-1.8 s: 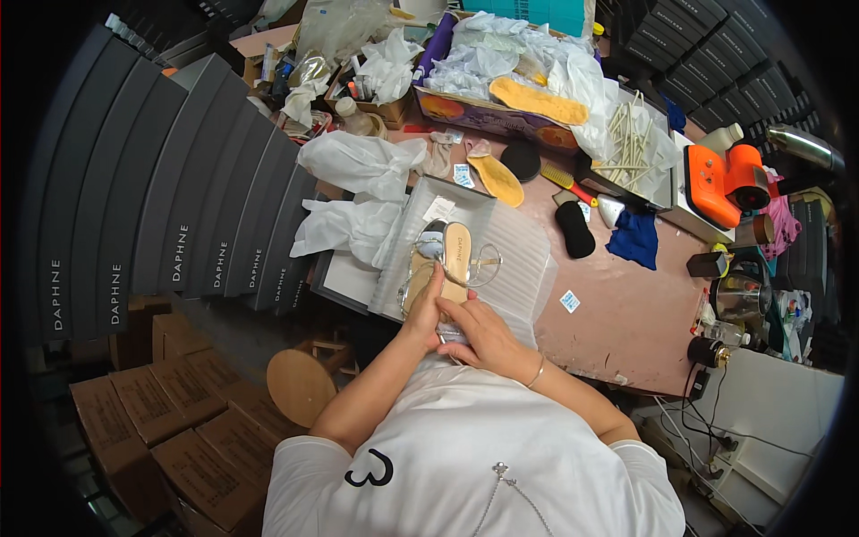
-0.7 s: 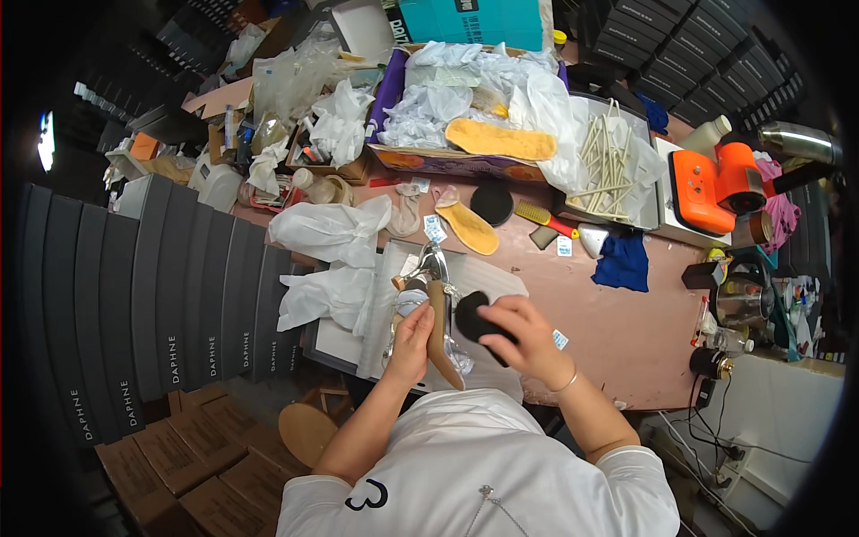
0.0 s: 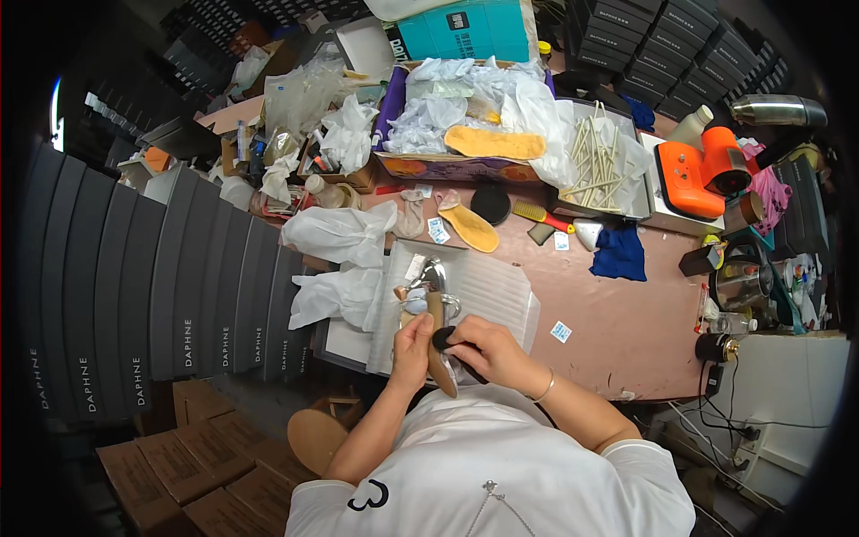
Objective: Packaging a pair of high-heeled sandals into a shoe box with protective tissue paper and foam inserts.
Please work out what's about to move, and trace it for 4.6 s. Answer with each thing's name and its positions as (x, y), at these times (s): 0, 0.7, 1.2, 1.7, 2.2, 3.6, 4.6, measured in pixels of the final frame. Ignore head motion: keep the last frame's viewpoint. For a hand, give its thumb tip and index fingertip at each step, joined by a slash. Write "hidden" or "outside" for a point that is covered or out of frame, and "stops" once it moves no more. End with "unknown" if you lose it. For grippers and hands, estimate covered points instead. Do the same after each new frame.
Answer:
silver high-heeled sandal: (436, 326) (437, 320) (454, 335) (453, 334) (446, 330) (458, 401) (429, 384)
black polishing sponge: (451, 344) (468, 343) (495, 315) (512, 286) (525, 312) (528, 337) (526, 317)
left hand: (425, 317)/(443, 320) (428, 313)/(442, 304) (454, 338)/(455, 310) (458, 355)/(445, 324) (450, 352)/(443, 321) (479, 409)/(477, 415) (450, 389)/(459, 376)
right hand: (452, 354)/(455, 343) (473, 357)/(469, 336) (498, 330)/(491, 308) (509, 288)/(504, 270) (504, 307)/(510, 277) (529, 349)/(521, 327) (516, 329)/(515, 310)

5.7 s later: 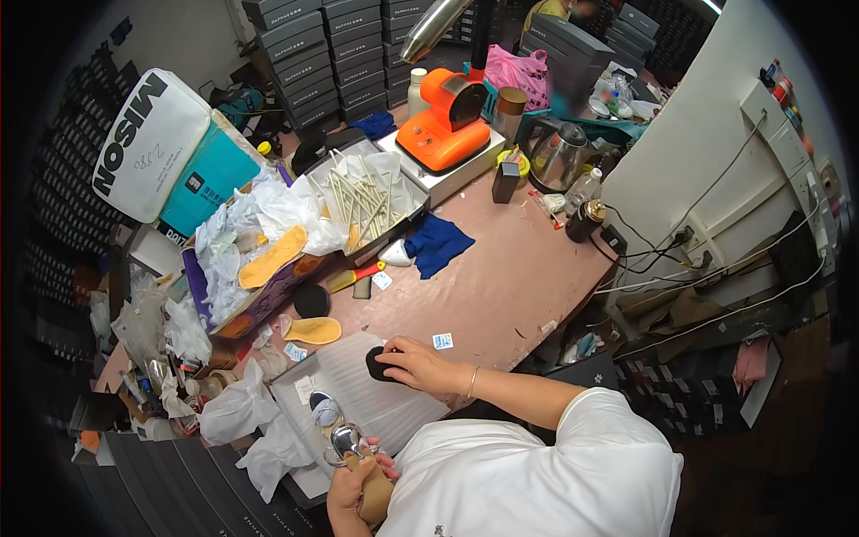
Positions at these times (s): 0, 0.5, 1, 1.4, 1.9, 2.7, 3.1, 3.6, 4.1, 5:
silver high-heeled sandal: (365, 475) (366, 473) (369, 467) (375, 467) (378, 473) (333, 431) (347, 436) (350, 429) (335, 423) (325, 432)
black polishing sponge: (385, 364) (384, 363) (391, 367) (369, 412) (358, 425) (383, 385) (337, 426) (337, 421) (419, 317) (421, 303)
left hand: (371, 459)/(373, 442) (372, 457)/(373, 442) (381, 453)/(385, 438) (388, 457)/(392, 441) (387, 451)/(391, 438) (286, 432)/(306, 414) (300, 423)/(322, 407) (312, 416)/(329, 398) (289, 422)/(301, 403) (292, 434)/(308, 413)
right hand: (389, 374)/(381, 360) (388, 373)/(381, 360) (391, 368)/(382, 354) (385, 417)/(362, 407) (380, 417)/(350, 418) (379, 381)/(363, 373) (360, 430)/(334, 427) (362, 437)/(345, 435) (408, 312)/(403, 299) (374, 440)/(347, 417)

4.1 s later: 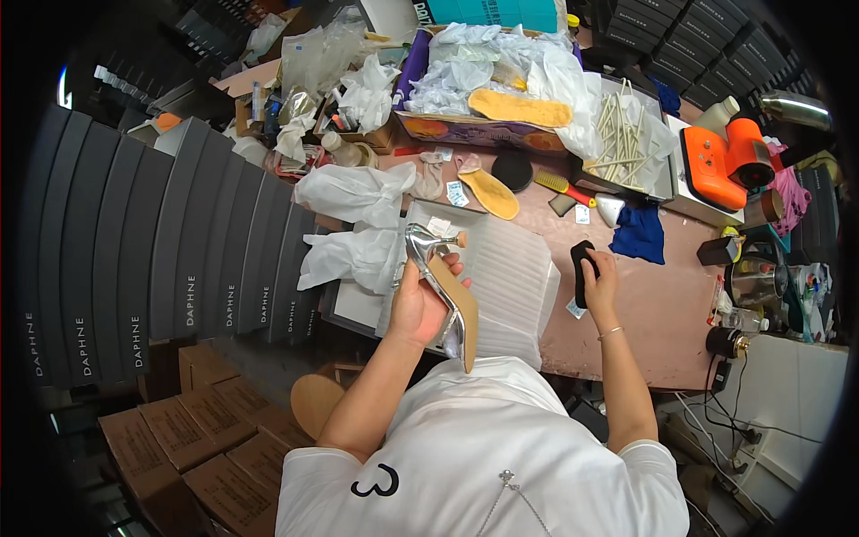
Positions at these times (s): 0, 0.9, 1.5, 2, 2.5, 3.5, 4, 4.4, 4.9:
silver high-heeled sandal: (451, 290) (442, 295) (416, 326) (384, 338) (370, 336) (378, 337) (406, 352) (522, 311) (521, 311)
silver high-heeled sandal: (426, 274) (426, 274) (426, 274) (426, 274) (426, 274) (426, 274) (426, 274) (426, 292) (426, 296)
left hand: (410, 251)/(438, 246) (411, 268)/(437, 261) (394, 306)/(410, 272) (392, 311)/(416, 303) (390, 311)/(385, 282) (383, 340)/(398, 319) (432, 354)/(443, 347) (410, 308)/(410, 289) (415, 298)/(426, 305)
right hand: (582, 261)/(587, 247) (478, 340)/(478, 300) (474, 370)/(469, 311) (427, 318)/(421, 276) (416, 294)/(404, 279) (421, 356)/(417, 366) (445, 374)/(458, 335) (525, 338)/(537, 327) (531, 333)/(535, 327)

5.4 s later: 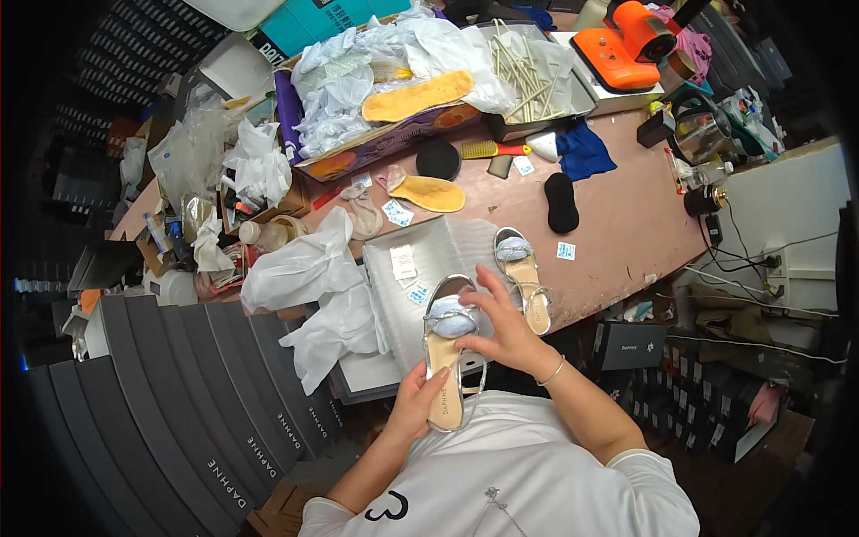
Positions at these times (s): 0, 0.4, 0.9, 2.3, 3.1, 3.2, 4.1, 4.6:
silver high-heeled sandal: (448, 353) (445, 375) (455, 364) (435, 336) (452, 350) (454, 355) (436, 358) (487, 313)
left hand: (443, 371)/(451, 359) (448, 397)/(452, 379) (453, 395)/(455, 372) (397, 347)/(436, 330) (367, 321)/(378, 301) (373, 319)/(385, 298) (409, 346)/(423, 330) (381, 278)/(350, 250)
right hand: (463, 338)/(468, 296) (456, 362)/(461, 329) (462, 357)/(468, 320) (489, 314)/(506, 255) (520, 365)/(484, 353) (519, 360)/(484, 357) (477, 391)/(454, 347) (517, 355)/(490, 311)

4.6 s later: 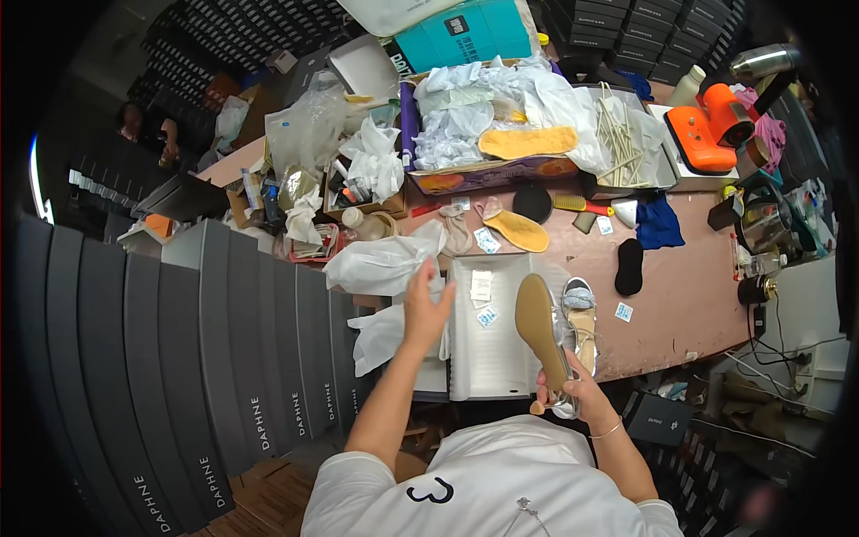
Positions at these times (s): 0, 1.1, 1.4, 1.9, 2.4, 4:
silver high-heeled sandal: (546, 341) (485, 371) (495, 383) hidden hidden hidden
white tissue shoe bag: (384, 262) (440, 304) (443, 335) (545, 352) (432, 313) (520, 341)
left hand: (457, 292)/(435, 260) (447, 344)/(441, 322) (468, 395)/(481, 380) (537, 455)/(563, 431) (415, 326)/(426, 309) (520, 361)/(511, 348)
right hand: (561, 386)/(546, 344) (517, 366)/(481, 378) (507, 345)/(482, 338) (521, 339)/(513, 311) (523, 378)/(485, 374) (567, 357)/(593, 322)

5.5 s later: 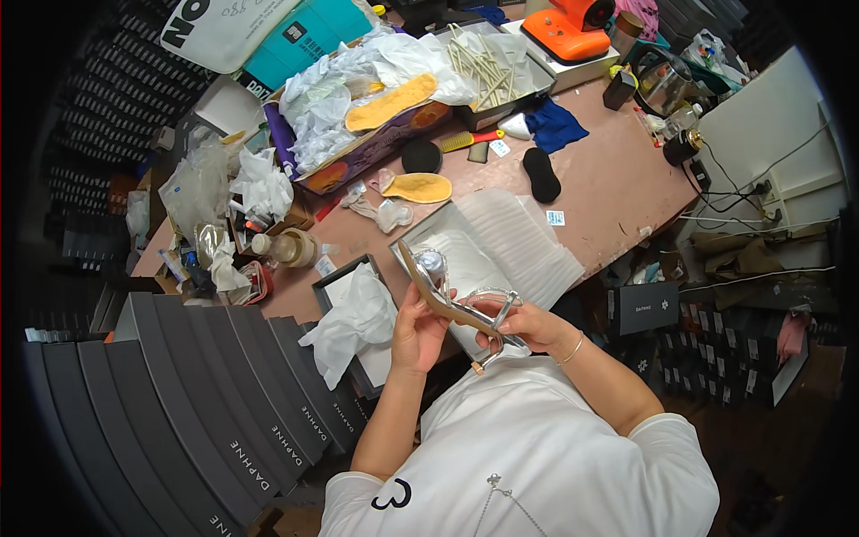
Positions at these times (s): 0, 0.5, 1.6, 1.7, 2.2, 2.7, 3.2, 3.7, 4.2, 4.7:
silver high-heeled sandal: (455, 306) (425, 316) (408, 324) (412, 324) (427, 303) (364, 285) (331, 287) (324, 309) (337, 326) (354, 333)
sheer beige cloth: (376, 209) (376, 209) (376, 209) (376, 209) (376, 209) (376, 213) (380, 208) (349, 213) (349, 203) (349, 203)
left hand: (423, 300)/(426, 270) (418, 306)/(426, 292) (428, 331)/(432, 288) (431, 335)/(434, 294) (438, 324)/(449, 304) (379, 306)/(377, 289) (365, 315)/(360, 296) (370, 333)/(362, 316) (379, 350)/(373, 335) (397, 360)/(388, 345)
right hand: (499, 327)/(463, 306) (470, 369)/(468, 318) (461, 376)/(450, 345) (464, 371)/(452, 345) (468, 348)/(458, 322) (394, 222)/(389, 217) (362, 202)/(361, 196) (292, 219)/(282, 212) (221, 268)/(220, 267) (237, 280)/(238, 279)

